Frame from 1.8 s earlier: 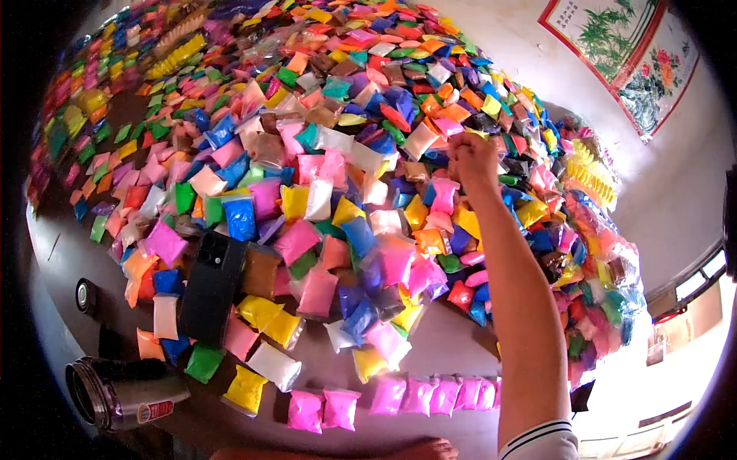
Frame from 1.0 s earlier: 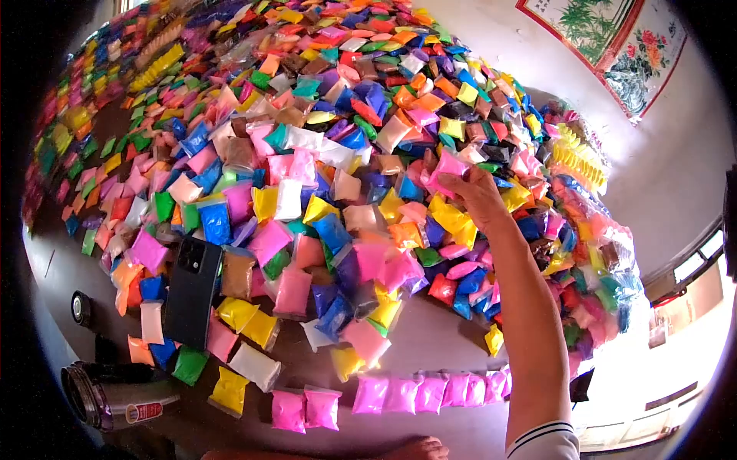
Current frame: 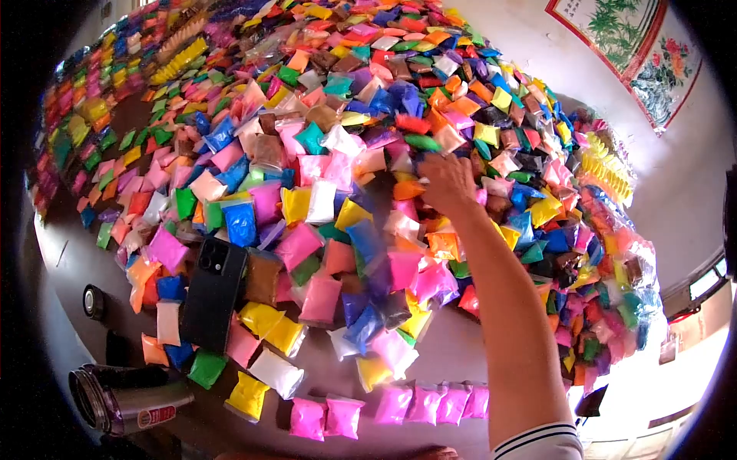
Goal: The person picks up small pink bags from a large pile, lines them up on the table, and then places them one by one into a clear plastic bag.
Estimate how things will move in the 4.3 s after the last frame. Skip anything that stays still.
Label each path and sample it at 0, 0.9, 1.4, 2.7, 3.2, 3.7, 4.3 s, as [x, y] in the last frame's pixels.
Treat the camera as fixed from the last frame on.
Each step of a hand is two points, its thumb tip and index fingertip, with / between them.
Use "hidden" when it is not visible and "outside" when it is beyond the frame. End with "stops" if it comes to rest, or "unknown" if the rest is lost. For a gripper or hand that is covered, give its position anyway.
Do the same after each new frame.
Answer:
small yellow bag: [373, 371] [373, 371] [373, 371] [397, 349] [416, 285] hidden hidden
small yellow bag: [296, 206] [296, 206] [296, 206] [296, 206] [296, 206] [296, 206] [320, 239]
right hand: [427, 189]/[423, 170] [414, 214]/[409, 189] [487, 183]/[482, 164] [381, 331]/[365, 291] [424, 169]/[427, 129] [341, 274]/[328, 256] [435, 192]/[443, 173]

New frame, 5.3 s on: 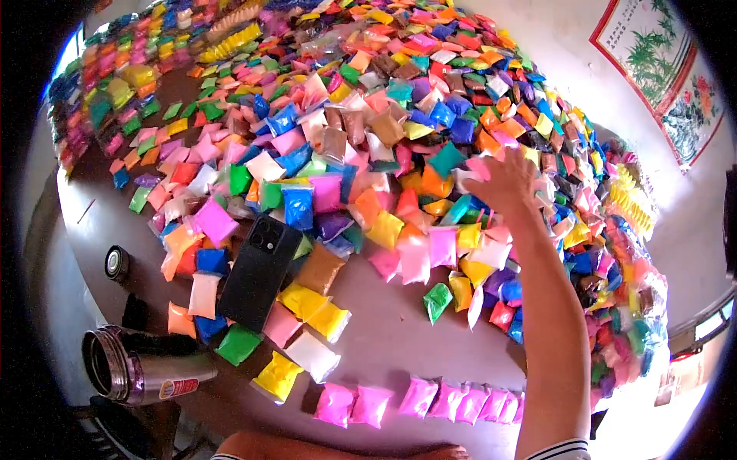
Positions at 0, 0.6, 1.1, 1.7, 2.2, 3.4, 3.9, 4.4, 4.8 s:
small pink bag: [443, 246] [443, 246] [453, 237] [464, 228] [510, 314] [488, 440] [478, 439] [483, 443] [497, 451]
right hand: [469, 180]/[482, 156] [368, 194]/[378, 188] [387, 204]/[390, 193] [467, 225]/[454, 214] [490, 305]/[482, 294] [491, 441]/[496, 422] [477, 442]/[477, 432] [482, 442]/[481, 429] [493, 447]/[491, 441]

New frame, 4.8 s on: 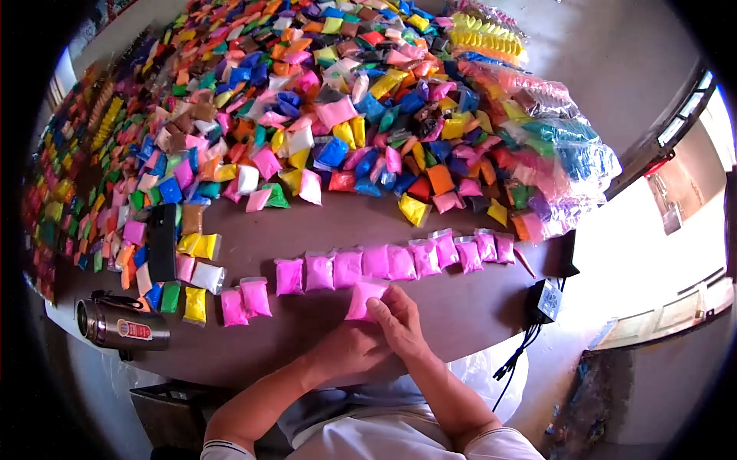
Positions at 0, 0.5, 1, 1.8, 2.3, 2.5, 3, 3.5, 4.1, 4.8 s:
small pink bag: [366, 300] [366, 303] [346, 298] hidden hidden hidden hidden [357, 353] stops
small pink bag: [135, 232] [135, 232] [135, 232] [135, 232] [130, 227] [131, 224] [134, 214] [365, 330] [383, 362] [351, 423]
left hand: [391, 352]/[391, 342] [371, 360]/[363, 354] [205, 367]/[205, 366] [216, 346]/[212, 356] [219, 347]/[214, 355] [218, 348]/[217, 354] [216, 345]/[213, 356] [213, 343]/[215, 358] [321, 397]/[335, 400] [344, 443]/[355, 429]
right hand: [373, 300]/[372, 296] [372, 305]/[373, 302] [349, 295]/[356, 296] [195, 196]/[190, 180] [129, 245]/[123, 236] [127, 241]/[124, 234] [137, 209]/[138, 215] [363, 347]/[353, 330] [387, 387]/[384, 358] [360, 441]/[348, 430]

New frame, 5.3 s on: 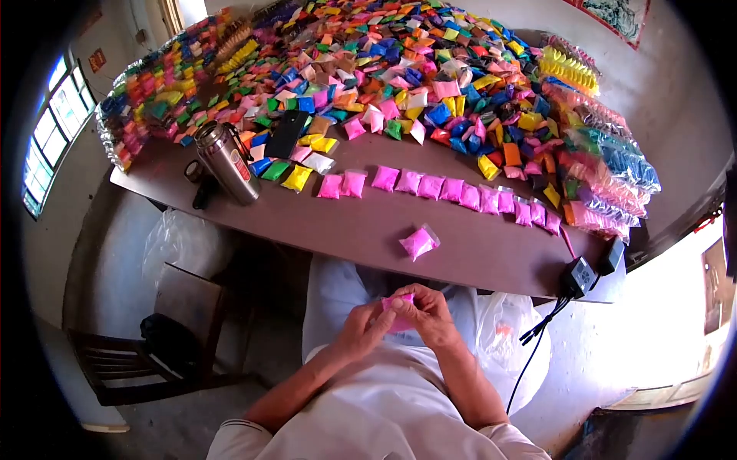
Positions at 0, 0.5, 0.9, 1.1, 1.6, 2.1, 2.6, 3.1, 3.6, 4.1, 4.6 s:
left hand: [393, 313]/[396, 311] [397, 328]/[398, 329] [392, 320]/[396, 330] [389, 317]/[393, 329] [393, 320]/[395, 331] [395, 323]/[394, 332] stops

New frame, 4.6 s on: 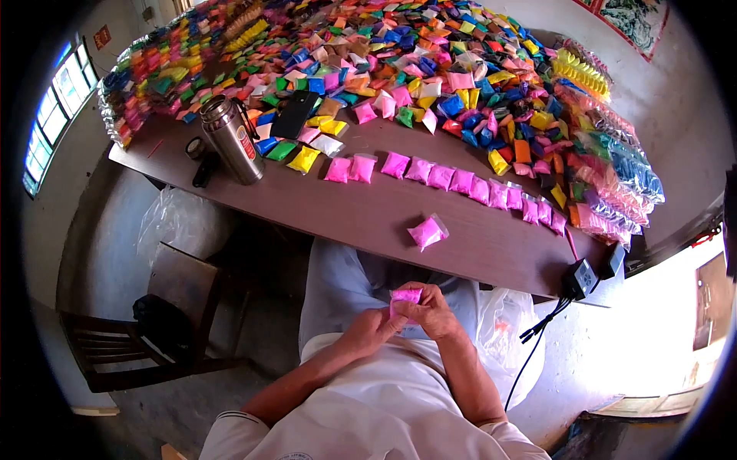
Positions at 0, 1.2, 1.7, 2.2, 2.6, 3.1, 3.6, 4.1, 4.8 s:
small pink bag: [405, 302] [403, 303] [392, 296] [401, 292] [401, 301] [402, 299] [403, 298] [417, 266] [370, 145]
left hand: [404, 318]/[399, 326] [401, 316]/[396, 328] [380, 299]/[383, 323] [377, 296]/[384, 319] [396, 309]/[394, 322] [393, 307]/[391, 326] [392, 311]/[390, 322] [385, 305]/[384, 321] [368, 298]/[369, 319]
right hand: [397, 303]/[394, 301] [405, 299]/[400, 298] [410, 304]/[411, 280] [412, 288]/[405, 293] [403, 291]/[396, 295] [400, 295]/[391, 306] [400, 295]/[393, 303] [424, 266]/[420, 257] [373, 147]/[379, 138]

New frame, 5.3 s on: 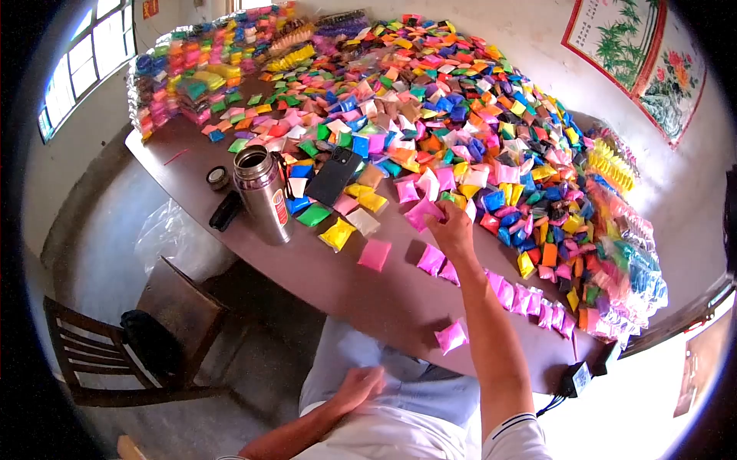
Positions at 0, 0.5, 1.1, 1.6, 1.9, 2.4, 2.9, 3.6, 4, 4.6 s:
small pink bag: [451, 336] [451, 336] [451, 336] [451, 336] [451, 336] [451, 336] [444, 340] [420, 389] stops
small pink bag: [428, 212] [410, 248] stops
left hand: [380, 371]/[376, 389] [382, 368]/[379, 386] [383, 368]/[380, 385] [390, 372]/[386, 390] [383, 370]/[380, 387] [381, 370]/[378, 387] [392, 379]/[387, 392] [421, 400]/[416, 399] [424, 408]/[423, 394] [419, 409]/[418, 408]
right hand: [428, 218]/[434, 210] [419, 236]/[422, 228] [438, 241]/[440, 234] [410, 268]/[414, 253] [373, 255]/[374, 240] [512, 210]/[520, 206] [443, 338]/[460, 328] [434, 393]/[428, 387] [431, 397]/[424, 393] [430, 399]/[422, 400]

